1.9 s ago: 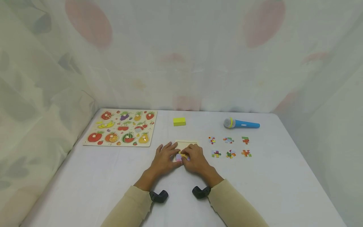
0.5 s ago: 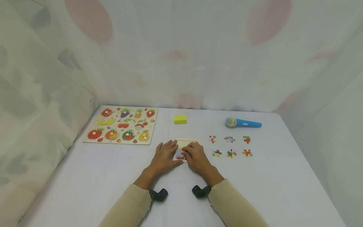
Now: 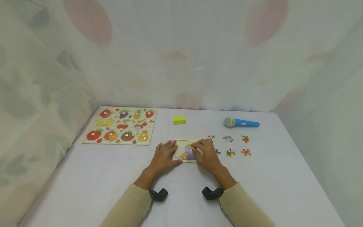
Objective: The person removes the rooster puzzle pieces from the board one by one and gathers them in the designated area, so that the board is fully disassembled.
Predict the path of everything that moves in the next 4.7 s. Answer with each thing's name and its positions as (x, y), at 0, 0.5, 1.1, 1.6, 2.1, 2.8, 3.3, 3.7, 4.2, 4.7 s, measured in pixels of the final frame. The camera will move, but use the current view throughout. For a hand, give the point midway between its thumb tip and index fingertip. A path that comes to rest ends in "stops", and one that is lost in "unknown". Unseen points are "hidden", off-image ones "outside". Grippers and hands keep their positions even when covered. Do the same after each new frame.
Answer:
purple, pink and yellow jigsaw piece: (189, 149) (208, 156) (216, 165) (218, 167) stops
right hand: (188, 148) (206, 155) (215, 164) (216, 166) (218, 162) (203, 151) (185, 150) (182, 153) (181, 155) (180, 158)

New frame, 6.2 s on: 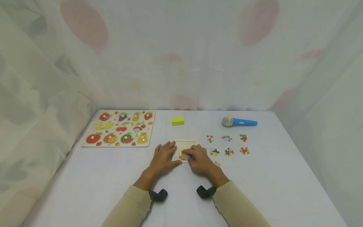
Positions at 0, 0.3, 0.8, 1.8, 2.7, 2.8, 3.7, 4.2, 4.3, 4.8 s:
yellow and purple jigsaw piece: (184, 156) (184, 157) (185, 153) (209, 152) (233, 159) (234, 161) (233, 165) stops
right hand: (181, 156) (180, 157) (181, 155) (205, 153) (231, 161) (232, 162) (230, 159) (217, 152) (213, 151) (195, 150)

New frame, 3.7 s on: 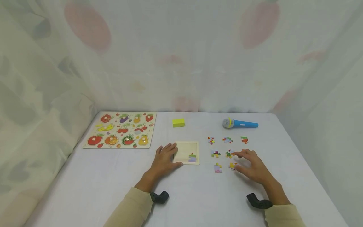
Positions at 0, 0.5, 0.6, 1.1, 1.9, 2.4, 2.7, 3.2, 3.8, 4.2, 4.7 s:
right hand: (231, 161) (218, 153) (214, 153) (197, 152) (189, 156) (189, 155) (188, 158) (188, 159) stops

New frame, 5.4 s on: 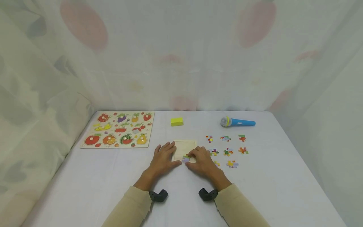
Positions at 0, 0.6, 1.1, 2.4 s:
purple and green jigsaw piece: (185, 159) (192, 155) (209, 154) (248, 162)
right hand: (183, 161) (190, 157) (207, 156) (247, 164)

